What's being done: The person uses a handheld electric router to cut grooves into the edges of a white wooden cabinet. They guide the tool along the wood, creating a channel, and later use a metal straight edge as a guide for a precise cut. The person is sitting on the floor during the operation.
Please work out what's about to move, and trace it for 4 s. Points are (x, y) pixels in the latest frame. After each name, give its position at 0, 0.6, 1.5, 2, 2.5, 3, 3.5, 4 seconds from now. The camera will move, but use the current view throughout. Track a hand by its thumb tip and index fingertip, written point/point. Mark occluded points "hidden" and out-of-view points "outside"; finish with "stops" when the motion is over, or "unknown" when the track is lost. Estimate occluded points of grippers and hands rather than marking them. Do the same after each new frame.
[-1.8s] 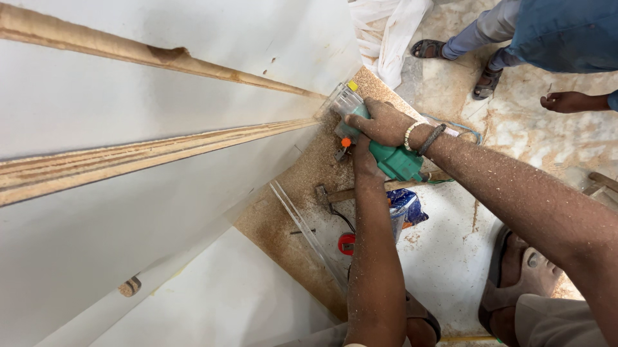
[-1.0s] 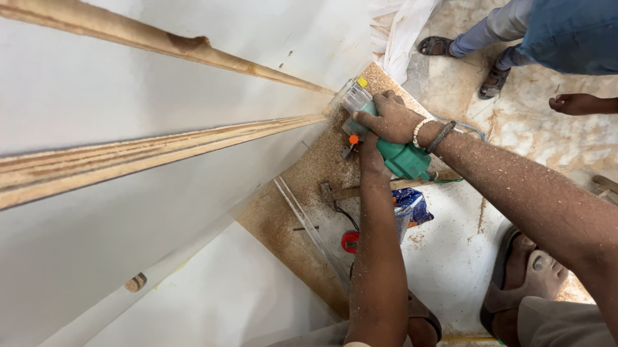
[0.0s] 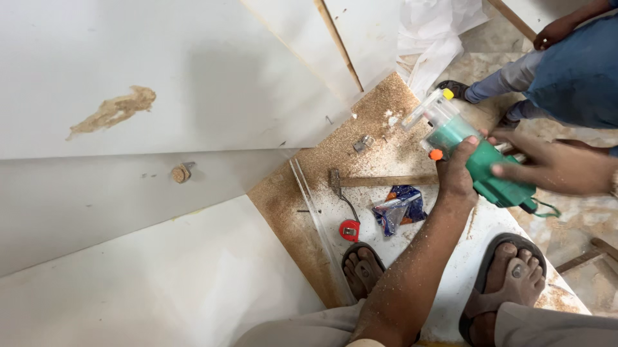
green electric trim router: (470, 154) (479, 185) (404, 183) (388, 187) (389, 183) (391, 182) (412, 145) (402, 113)
left hand: (476, 144)/(475, 134) (481, 173)/(489, 166) (405, 176)/(395, 159) (386, 181)/(383, 165) (388, 178)/(384, 162) (390, 178)/(388, 160) (415, 134)/(407, 119) (404, 106)/(400, 91)
right hand: (496, 171)/(500, 140) (528, 235)/(519, 198) (418, 145)/(406, 136) (385, 154)/(372, 135) (377, 138)/(367, 112) (368, 115)/(354, 105) (407, 117)/(395, 122) (397, 89)/(390, 97)

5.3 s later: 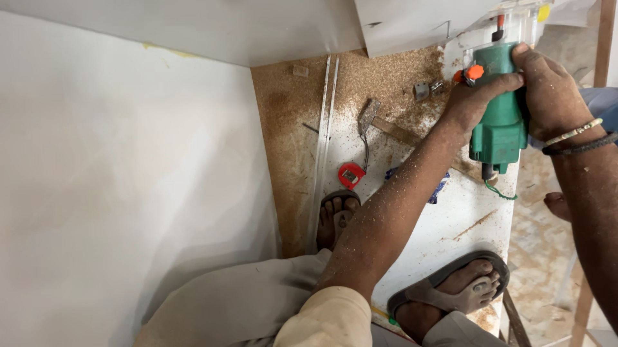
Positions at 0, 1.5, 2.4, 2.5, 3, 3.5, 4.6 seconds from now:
green electric trim router: (497, 87) (501, 86) (500, 87) (500, 86) (501, 87) (496, 76) (522, 90)
left hand: (516, 85)/(512, 76) (529, 90)/(523, 71) (532, 95)/(512, 74) (531, 96)/(512, 73) (533, 94)/(509, 73) (529, 78)/(488, 81) (551, 91)/(517, 89)
right hand: (524, 48)/(503, 57) (472, 130)/(532, 67) (470, 129)/(538, 69) (471, 129)/(541, 68) (468, 132)/(494, 93) (471, 119)/(506, 73) (493, 134)/(534, 97)

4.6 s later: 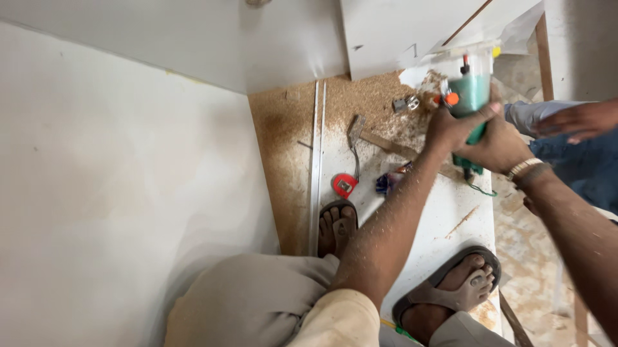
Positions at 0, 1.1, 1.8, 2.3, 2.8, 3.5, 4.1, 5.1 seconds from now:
green electric trim router: (470, 110) (508, 179) (520, 196) (523, 237) (519, 241) (504, 255) (513, 250) (503, 243)
long aluminium straight edge: (317, 166) (317, 166) (317, 166) (317, 166) (317, 166) (333, 189) (330, 190) (349, 189)
left hand: (493, 109)/(466, 110) (517, 175)/(526, 175) (537, 202)/(537, 196) (572, 264)/(543, 240) (312, 144)/(302, 160) (350, 185)/(338, 188) (337, 180)/(333, 189) (353, 225)/(347, 218)
right hand: (452, 148)/(481, 115) (536, 247)/(553, 215) (521, 273)/(543, 223) (504, 264)/(509, 224) (503, 262)/(499, 244) (492, 281)/(494, 255) (509, 277)/(498, 239) (506, 275)/(490, 234)

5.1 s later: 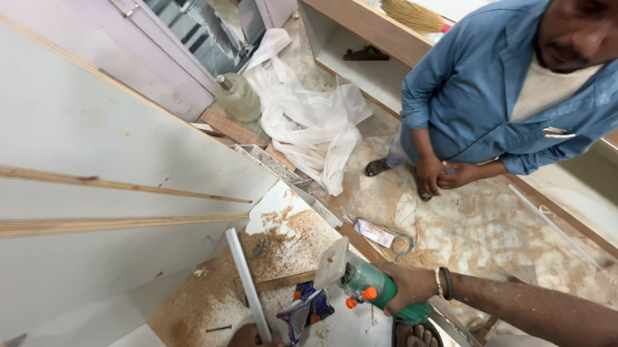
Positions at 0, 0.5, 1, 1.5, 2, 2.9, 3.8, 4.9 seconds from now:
green electric trim router: (372, 284) (368, 283) (383, 287) (388, 285) (382, 283) (375, 284) stops
long aluminium straight edge: (257, 313) (263, 292) (317, 249) (313, 250) (303, 254) stops
left hand: (281, 344)/(277, 338) (281, 325)/(279, 336) (310, 291)/(307, 286) (305, 273)/(315, 264) (300, 272)/(304, 258) (298, 278)/(298, 260) (301, 279)/(303, 265) (305, 284)/(305, 273)
right hand: (387, 316)/(362, 282) (379, 318)/(357, 271) (394, 319)/(370, 285) (393, 316)/(378, 273) (387, 315)/(372, 283) (380, 315)/(367, 283) stops

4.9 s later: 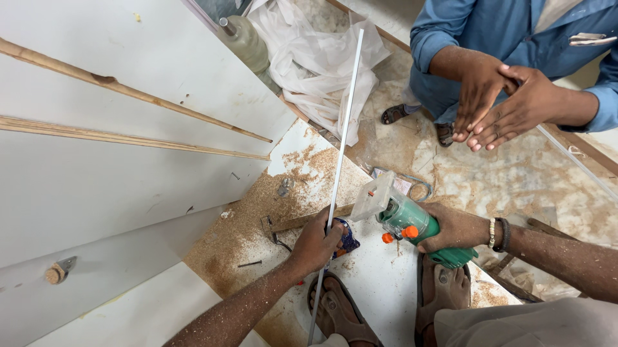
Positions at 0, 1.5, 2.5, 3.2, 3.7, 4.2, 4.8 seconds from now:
green electric trim router: (412, 221) (431, 208) (419, 201) (415, 190) (437, 199) (427, 196) (430, 192)
long aluminium straight edge: (334, 195) (341, 194) (317, 185) (339, 158) (375, 172) (372, 178) (374, 184)
left hand: (341, 225)/(339, 214) (340, 229)/(338, 207) (321, 209)/(327, 214) (333, 206)/(332, 188) (358, 221)/(355, 193) (362, 220)/(354, 193) (364, 225)/(358, 187)
right hand: (421, 252)/(402, 219) (421, 225)/(440, 204) (413, 220)/(415, 184) (421, 215)/(403, 179) (433, 229)/(419, 184) (425, 227)/(427, 175) (427, 228)/(434, 176)

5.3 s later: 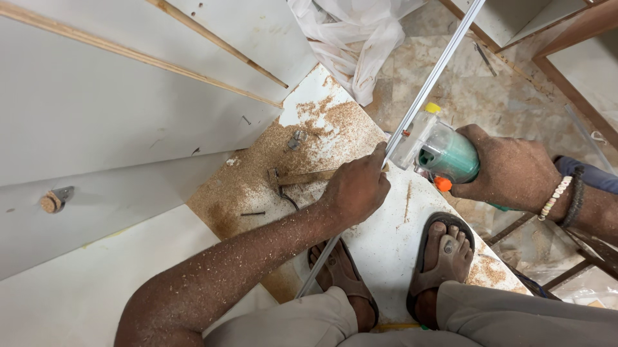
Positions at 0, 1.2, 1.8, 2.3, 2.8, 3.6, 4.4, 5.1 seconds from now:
green electric trim router: (454, 156) (449, 157) (448, 157) (448, 160) (443, 160) (440, 151) (449, 156) (446, 160)
long aluminium straight edge: (393, 145) (386, 149) (385, 148) (385, 150) (381, 148) (347, 136) (317, 138) (327, 157)
left hand: (384, 176)/(378, 143) (402, 164)/(378, 148) (402, 165)/(376, 152) (407, 174)/(378, 150) (401, 167)/(374, 154) (378, 135)/(353, 136) (323, 156)/(322, 165) (323, 172)/(305, 174)
right hand: (447, 192)/(463, 139) (444, 192)/(459, 136) (443, 195)/(453, 131) (469, 160)/(456, 142) (479, 156)/(477, 155) (440, 181)/(445, 134) (447, 185)/(450, 138) (446, 188)/(448, 146)

